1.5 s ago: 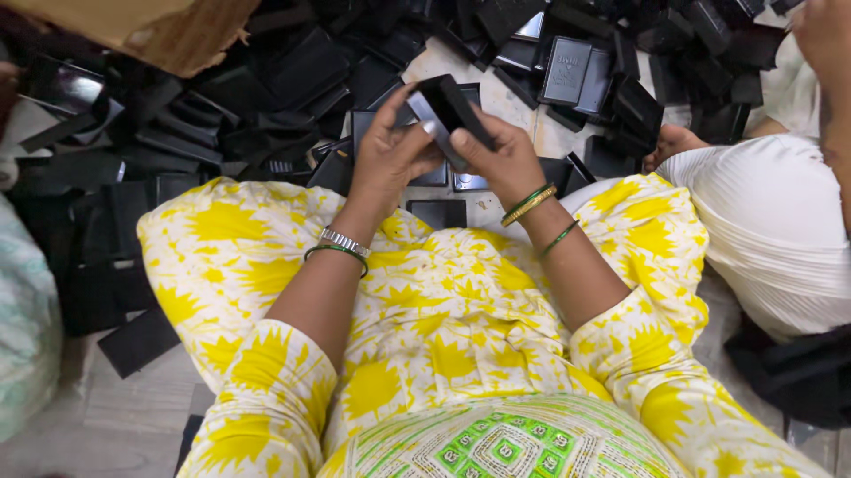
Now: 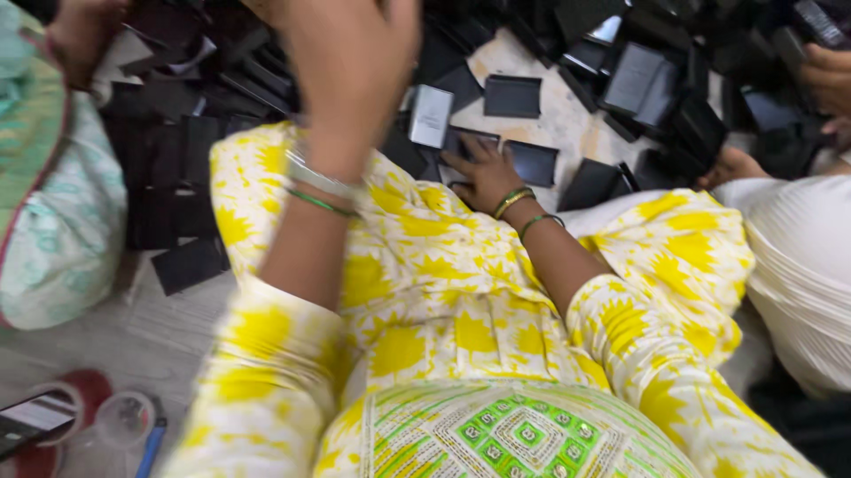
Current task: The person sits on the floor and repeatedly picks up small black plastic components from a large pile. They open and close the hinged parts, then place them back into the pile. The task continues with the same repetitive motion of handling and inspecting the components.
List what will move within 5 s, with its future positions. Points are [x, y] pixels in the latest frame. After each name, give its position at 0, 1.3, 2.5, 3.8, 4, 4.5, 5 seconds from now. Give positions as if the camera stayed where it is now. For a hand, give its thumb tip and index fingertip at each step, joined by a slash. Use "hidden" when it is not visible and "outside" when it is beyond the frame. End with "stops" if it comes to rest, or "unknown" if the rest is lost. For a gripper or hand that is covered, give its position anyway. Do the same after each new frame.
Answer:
black plastic hinged case: hidden [580, 97] [498, 101] hidden hidden hidden hidden
right hand: [458, 192]/[452, 155] [540, 112]/[548, 117] [524, 117]/[510, 97] [513, 174]/[517, 147] [515, 174]/[523, 115] [501, 181]/[511, 130] [495, 155]/[521, 121]

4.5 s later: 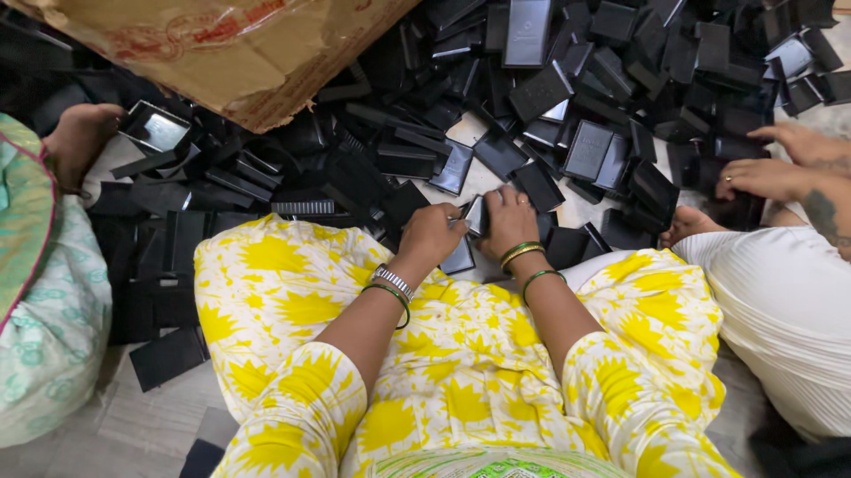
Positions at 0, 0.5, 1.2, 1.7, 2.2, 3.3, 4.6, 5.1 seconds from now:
black plastic hinged case: [475, 215] [483, 195] [471, 196] hidden hidden hidden hidden hidden
black plastic hinged case: hidden hidden hidden hidden hidden [509, 168] [469, 191] hidden
left hand: [464, 225]/[454, 215] [460, 216]/[450, 203] [457, 190]/[452, 172] unknown
right hand: [480, 245]/[485, 199] [473, 223]/[493, 190] [464, 219]/[467, 181] [503, 196]/[502, 168] [448, 257]/[470, 226] [469, 217]/[478, 211] [456, 223]/[454, 201] [494, 193]/[490, 170]

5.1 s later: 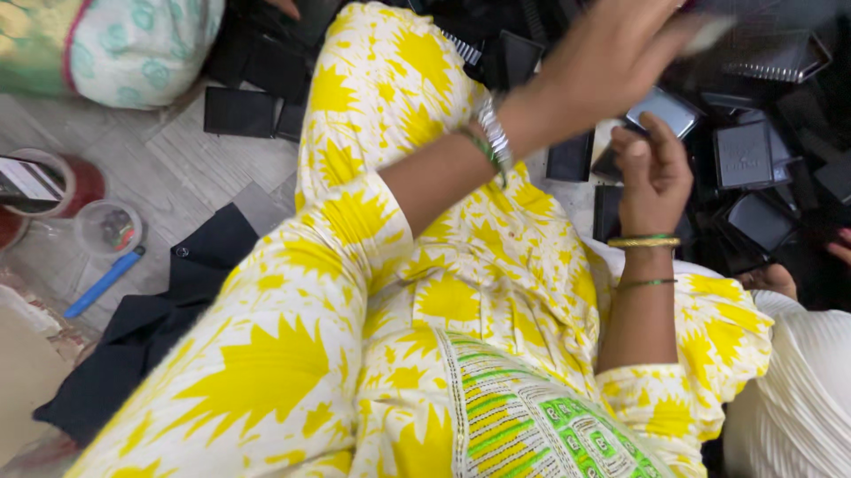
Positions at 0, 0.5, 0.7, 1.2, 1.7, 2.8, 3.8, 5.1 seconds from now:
right hand: [633, 146]/[640, 123] [581, 179]/[595, 164] [546, 175]/[573, 145] [528, 196]/[560, 144] [526, 212]/[561, 145] [583, 150]/[599, 143] [557, 165]/[568, 158] [555, 172]/[565, 164]

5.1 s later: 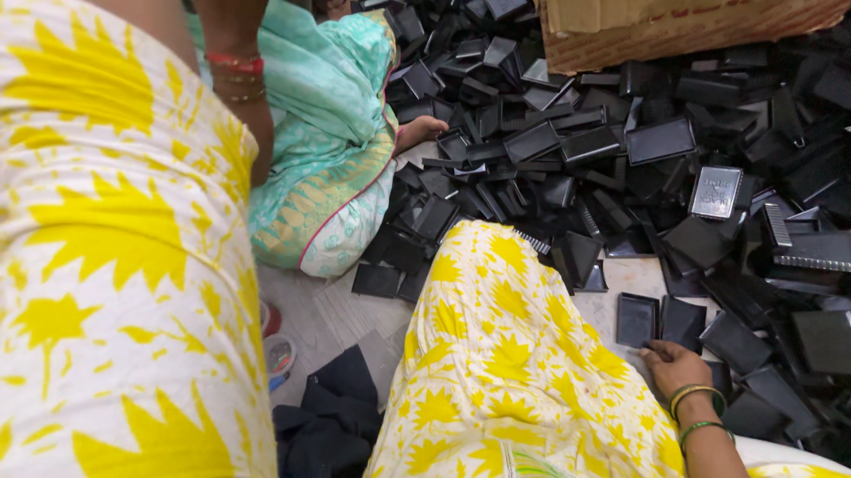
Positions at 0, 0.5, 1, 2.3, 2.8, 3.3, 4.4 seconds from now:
phone on a black head-strap mount: hidden hidden hidden [599, 406] [427, 359] [331, 332] [349, 350]
right hand: [639, 350]/[650, 343] [645, 339]/[655, 332] [705, 320]/[704, 313] [668, 344]/[683, 334] [710, 320]/[711, 301] unknown

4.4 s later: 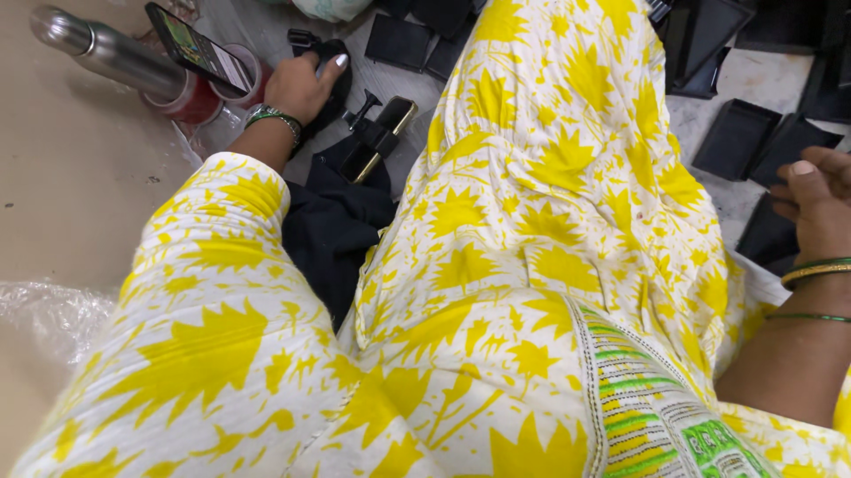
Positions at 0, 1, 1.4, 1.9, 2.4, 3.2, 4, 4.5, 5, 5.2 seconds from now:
phone on a black head-strap mount: [359, 126] [385, 65] outside stops
black plastic case half: hidden hidden hidden [742, 164] [748, 96] [803, 107] hidden hidden hidden hidden
black plastic hinged case: hidden hidden hidden hidden hidden [820, 157] [772, 147] hidden hidden hidden
left hand: [340, 60]/[319, 69] outside outside [751, 127]/[743, 115] [749, 54]/[781, 48] [833, 60]/outside [795, 120]/[810, 103] [789, 14]/[796, 16] [754, 40]/[753, 35] [747, 58]/[752, 52]
right hand: [799, 174]/[805, 164] [749, 193]/outside [743, 204]/[829, 183] [788, 188]/[817, 189] outside outside [734, 163]/[805, 131] outside outside outside

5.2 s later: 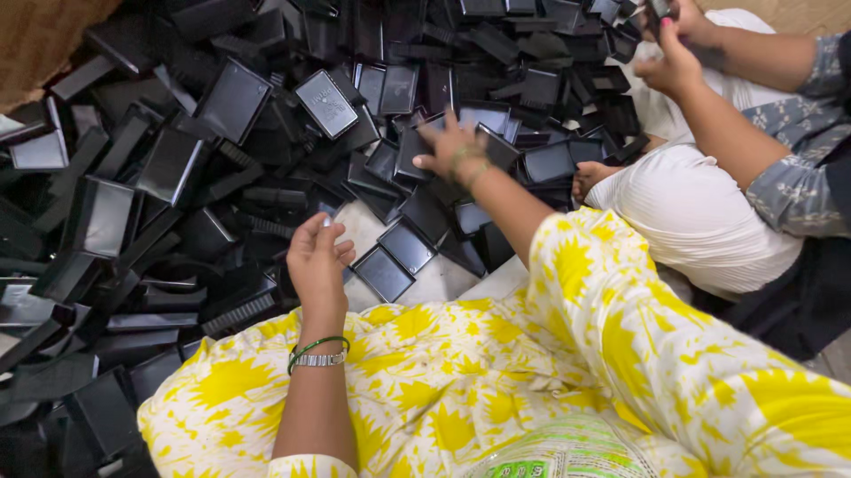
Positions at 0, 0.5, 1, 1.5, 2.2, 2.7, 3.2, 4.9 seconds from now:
black plastic hinged case: hidden hidden hidden [375, 136] [346, 210] [378, 192] [386, 210] hidden
left hand: [329, 225]/[326, 215] [343, 227]/[343, 223] [376, 229]/[373, 226] [357, 222]/[352, 222] [355, 233]/[345, 223] [365, 211]/[375, 214] [382, 215]/[361, 187] [327, 212]/[323, 205]
right hand: [410, 156]/[414, 109] [452, 221]/[438, 196] [408, 242]/[404, 217] [371, 170]/[384, 121] [353, 235]/[356, 203] [390, 225]/[374, 197] [401, 199]/[389, 188] [406, 141]/[413, 112]

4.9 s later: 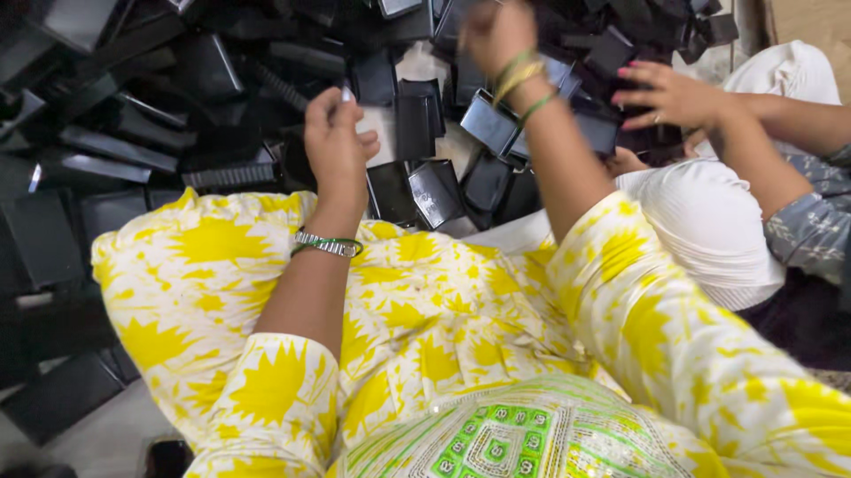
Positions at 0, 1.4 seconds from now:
black plastic hinged case: [415, 126] [397, 129]
left hand: [347, 101]/[342, 94] [382, 117]/[371, 117]
right hand: [451, 55]/[469, 25] [386, 138]/[413, 99]

